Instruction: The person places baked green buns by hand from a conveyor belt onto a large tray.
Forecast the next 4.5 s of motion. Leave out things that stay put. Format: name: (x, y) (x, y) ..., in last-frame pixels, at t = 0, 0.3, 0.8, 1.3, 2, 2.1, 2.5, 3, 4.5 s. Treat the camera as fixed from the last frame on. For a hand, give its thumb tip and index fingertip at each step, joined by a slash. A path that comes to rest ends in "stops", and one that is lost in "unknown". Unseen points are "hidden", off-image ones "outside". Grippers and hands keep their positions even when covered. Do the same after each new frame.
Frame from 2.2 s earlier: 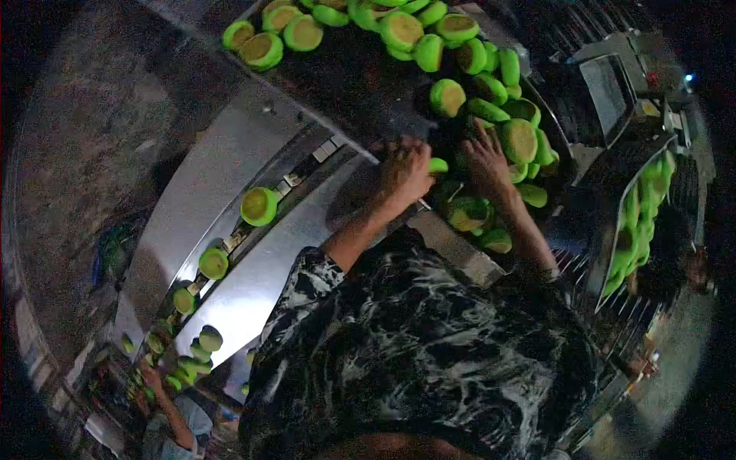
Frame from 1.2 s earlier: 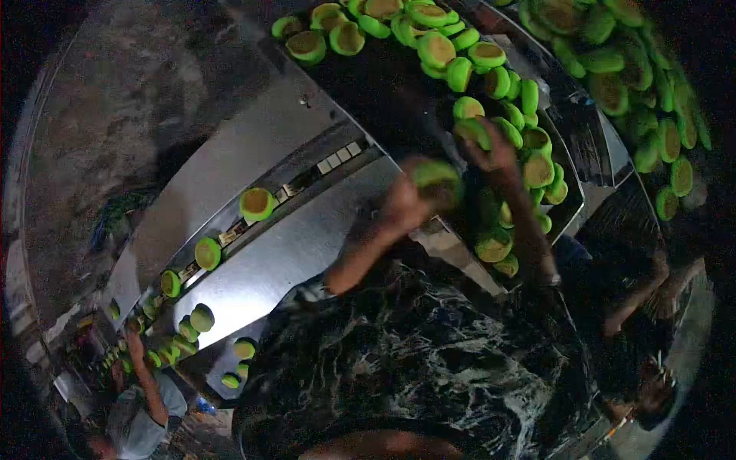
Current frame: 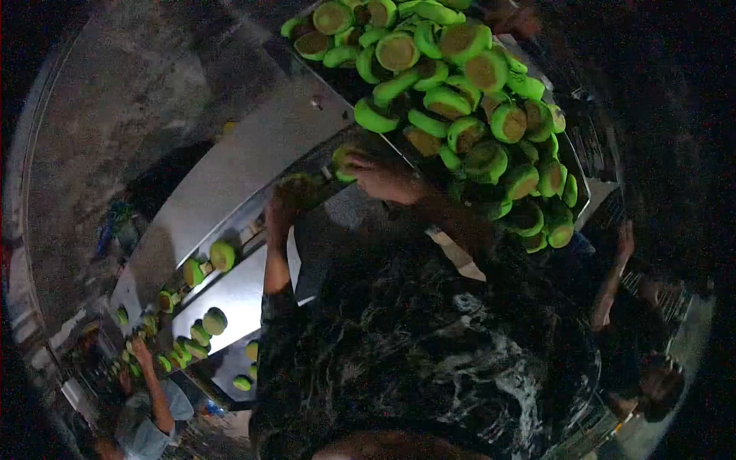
green bun: (376, 116) (372, 118) (303, 182) hidden hidden hidden hidden hidden hidden
green bun: (422, 140) (420, 129) (346, 162) hidden hidden hidden hidden hidden hidden
green bun: (396, 86) (396, 86) (396, 86) (395, 106) hidden hidden hidden hidden hidden
green bun: hidden hidden hidden hidden hidden (374, 103) (331, 142) hidden hidden
green bun: (397, 52) (397, 52) (397, 52) (397, 52) (397, 52) (404, 58) (376, 164) hidden hidden
left hand: (298, 198)/(289, 184) (364, 144)/(343, 117) (324, 204)/(305, 183) (389, 116)/(368, 97) (334, 105)/(321, 85) (361, 96)/(353, 72) (327, 148)/(312, 134) (422, 116)/(415, 89) (319, 214)/(295, 194)
right hand: (361, 186)/(349, 170) (417, 131)/(421, 109) (361, 178)/(355, 162) (423, 142)/(418, 120) (375, 132)/(363, 111) (381, 78)/(372, 55) (387, 154)/(385, 122) (437, 149)/(426, 133) (360, 157)/(354, 136)

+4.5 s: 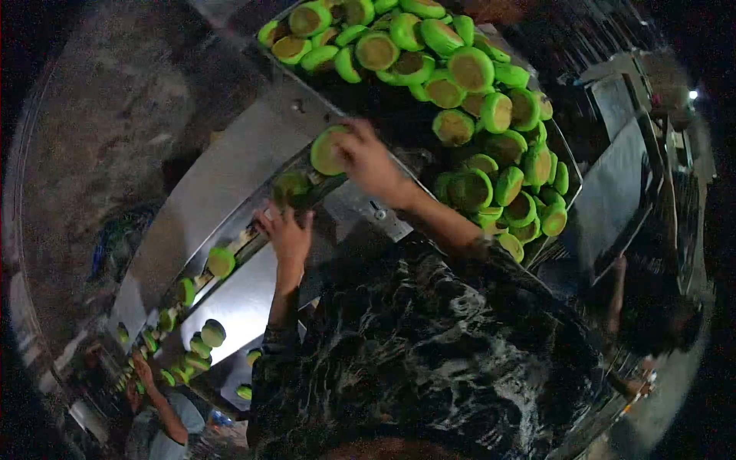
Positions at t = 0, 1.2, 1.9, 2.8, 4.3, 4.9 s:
green bun: hidden (417, 149) (272, 214) hidden hidden hidden
green bun: hidden hidden hidden hidden (435, 193) (459, 202)
left hand: (310, 217)/(285, 199) (394, 149)/(383, 125) (314, 191)/(294, 173) (245, 229)/(218, 225) (251, 214)/(253, 204) (460, 212)/(454, 188)
right hand: (347, 157)/(340, 136) (428, 149)/(432, 138) (342, 183)/(334, 171) (331, 177)/(319, 156) (313, 164)/(304, 149) (461, 168)/(452, 155)

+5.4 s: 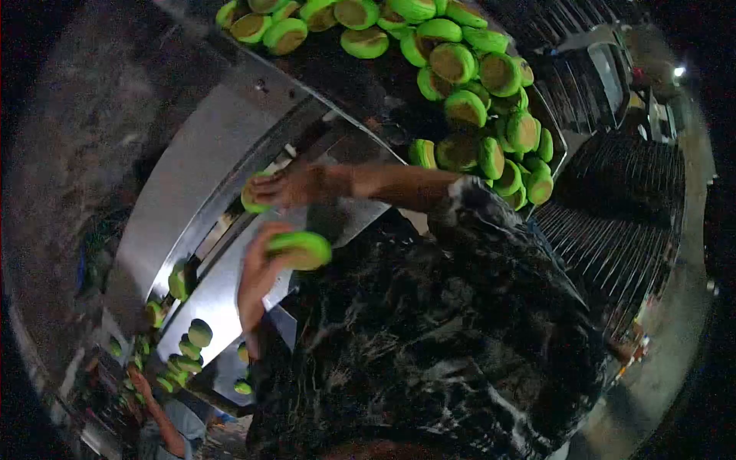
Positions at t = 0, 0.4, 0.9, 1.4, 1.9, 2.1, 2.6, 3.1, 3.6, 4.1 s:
green bun: (298, 250) (272, 168) hidden hidden hidden hidden hidden hidden hidden hidden
green bun: hidden (424, 159) (424, 159) (259, 167) hidden hidden hidden hidden hidden hidden
green bun: hidden hidden (434, 121) (324, 132) hidden hidden hidden hidden hidden hidden
green bun: (285, 36) (285, 36) (285, 36) (285, 36) (291, 29) (288, 77) hidden hidden hidden hidden
green bun: (355, 11) (355, 11) (355, 11) (355, 11) (350, 11) (374, 59) hidden hidden hidden hidden
green bun: (365, 43) (365, 43) (365, 43) (365, 43) (365, 43) (375, 77) (397, 94) (278, 161) hidden hidden
green bun: hidden hidden hidden hidden hidden hidden (437, 80) (416, 80) hidden hidden
left hand: (294, 257)/(290, 233) (301, 194)/(276, 171) (390, 134)/(377, 119) (288, 192)/(268, 173) (293, 39)/(280, 16) (299, 87)/(260, 62) (346, 105)/(316, 82) (296, 173)/(280, 153) (388, 57)/(362, 45) (270, 205)/(244, 188)
right hand: (277, 204)/(254, 207) (434, 130)/(437, 105) (429, 137)/(412, 121) (334, 146)/(323, 118) (350, 17)/outside (369, 71)/(366, 45) (373, 116)/(370, 95) (414, 90)/(412, 69) (398, 97)/(403, 79) (321, 147)/(307, 107)

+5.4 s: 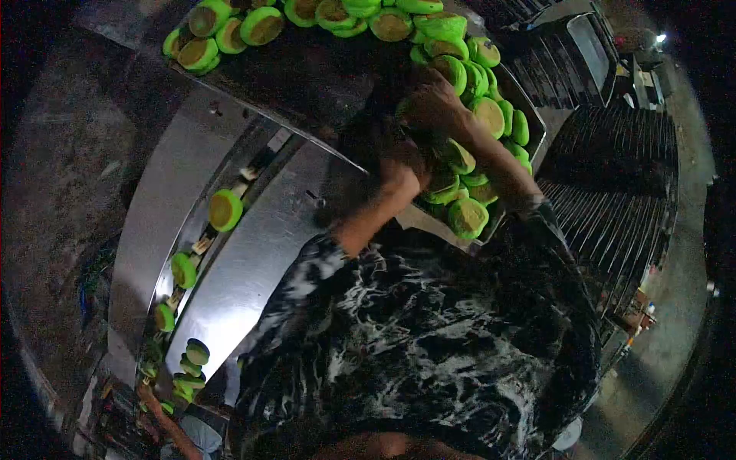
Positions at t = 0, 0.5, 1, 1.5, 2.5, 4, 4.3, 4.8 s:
green bun: (412, 167) (212, 211) hidden hidden hidden hidden hidden hidden
green bun: (414, 110) (240, 161) hidden hidden hidden hidden hidden hidden
green bun: hidden hidden (307, 6) (210, 232) hidden hidden hidden hidden
green bun: hidden (383, 27) (388, 23) (245, 152) hidden hidden hidden hidden
green bun: hidden hidden hidden hidden hidden (190, 149) (197, 236) hidden
green bun: hidden hidden hidden hidden (354, 96) (320, 107) (228, 168) hidden
green bun: hidden hidden hidden hidden hidden (220, 51) (220, 51) (201, 90)
green bun: hidden hidden hidden hidden (299, 12) (299, 12) (299, 12) (276, 44)
left hand: (416, 174)/(406, 159) (242, 221)/(216, 213) (336, 29)/(330, 10) (202, 227)/(193, 235) (200, 234)/(192, 229) (199, 145)/(177, 142) (192, 229)/(174, 239) (190, 99)/(189, 86)
right hand: (410, 101)/(403, 75) (263, 171)/(241, 156) (397, 31)/(393, 14) (276, 157)/(263, 137) (248, 145)/(227, 130) (328, 118)/(326, 84) (256, 174)/(236, 162) (277, 77)/(272, 30)

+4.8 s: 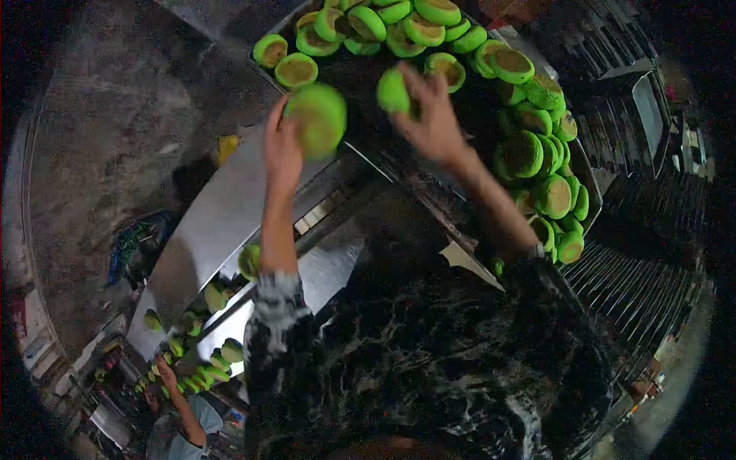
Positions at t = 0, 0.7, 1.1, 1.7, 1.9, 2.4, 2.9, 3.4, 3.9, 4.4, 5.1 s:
green bun: (296, 71) (291, 66) (267, 243) hidden hidden hidden hidden hidden hidden hidden hidden
green bun: hidden (367, 28) (323, 205) hidden hidden hidden hidden hidden hidden hidden hidden
green bun: hidden hidden (387, 141) (406, 155) (294, 224) hidden hidden hidden hidden hidden hidden
green bun: hidden hidden (380, 78) (383, 88) (343, 173) hidden hidden hidden hidden hidden hidden
green bun: hidden hidden (333, 65) (333, 65) (333, 65) (339, 59) (280, 247) hidden hidden hidden hidden
green bun: hidden hidden (435, 51) (435, 51) (435, 51) (433, 46) (344, 177) hidden hidden hidden hidden
green bun: hidden hidden hidden hidden hidden hidden (447, 183) (453, 195) (275, 259) hidden hidden
green bun: (445, 72) (445, 72) (445, 72) (445, 72) (445, 72) (445, 72) (445, 72) (476, 85) (333, 238) hidden hidden
green bun: hidden hidden hidden hidden hidden hidden hidden hidden hidden (502, 177) (302, 229)
green bun: hidden hidden hidden hidden hidden hidden hidden hidden hidden (515, 88) (352, 187)
left hand: (296, 122)/(294, 106) (307, 86)/(295, 60) (251, 243)/(251, 229) (402, 160)/(384, 138) (320, 220)/(292, 204) (363, 66)/(331, 44) (281, 238)/(267, 231) (443, 202)/(435, 176) (345, 237)/(327, 218) (516, 177)/(506, 144) (295, 231)/(277, 221)
right hand: (390, 125)/(395, 76) (362, 39)/(359, 18) (341, 227)/(319, 211) (387, 93)/(395, 63) (359, 184)/(347, 156) (411, 59)/(432, 34) (359, 183)/(350, 170) (462, 98)/(478, 78) (374, 198)/(367, 179) (502, 100)/(509, 83) (372, 199)/(350, 173)

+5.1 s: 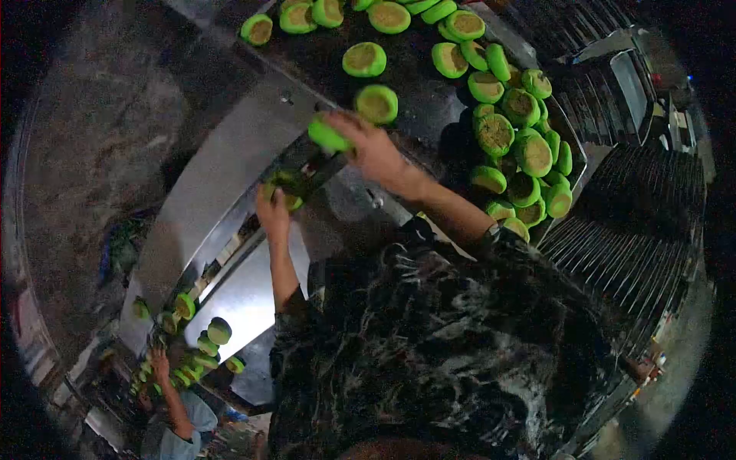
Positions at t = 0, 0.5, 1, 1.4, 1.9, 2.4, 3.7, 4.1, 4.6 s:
green bun: (376, 105) (376, 105) (254, 222) hidden hidden hidden hidden hidden hidden
green bun: (363, 60) (364, 58) (311, 158) hidden hidden hidden hidden hidden hidden
green bun: (450, 60) (450, 60) (450, 60) (451, 57) (254, 212) hidden hidden hidden hidden
green bun: (474, 55) (474, 55) (474, 55) (478, 51) (383, 64) hidden hidden hidden hidden
green bun: hidden hidden hidden hidden hidden hidden (413, 86) (316, 158) hidden
green bun: hidden hidden hidden hidden hidden hidden (466, 104) (373, 120) hidden
green bun: hidden hidden hidden hidden hidden hidden (403, 65) (403, 65) (419, 63)
green bun: hidden hidden hidden hidden hidden hidden (458, 77) (458, 77) (479, 71)
left hand: (278, 192)/(260, 184) (349, 124)/(309, 108) (279, 210)/(244, 204) (443, 61)/(421, 55) (280, 223)/(259, 211) (425, 129)/(408, 98) (405, 102)/(386, 84) (349, 165)/(326, 149) (402, 86)/(403, 59)
right hand: (350, 147)/(327, 119) (367, 57)/(386, 38) (321, 182)/(311, 159) (473, 50)/(486, 31) (382, 80)/(380, 53) (559, 149)/(572, 141) (459, 123)/(465, 92) (391, 133)/(377, 114) (474, 79)/(486, 58)

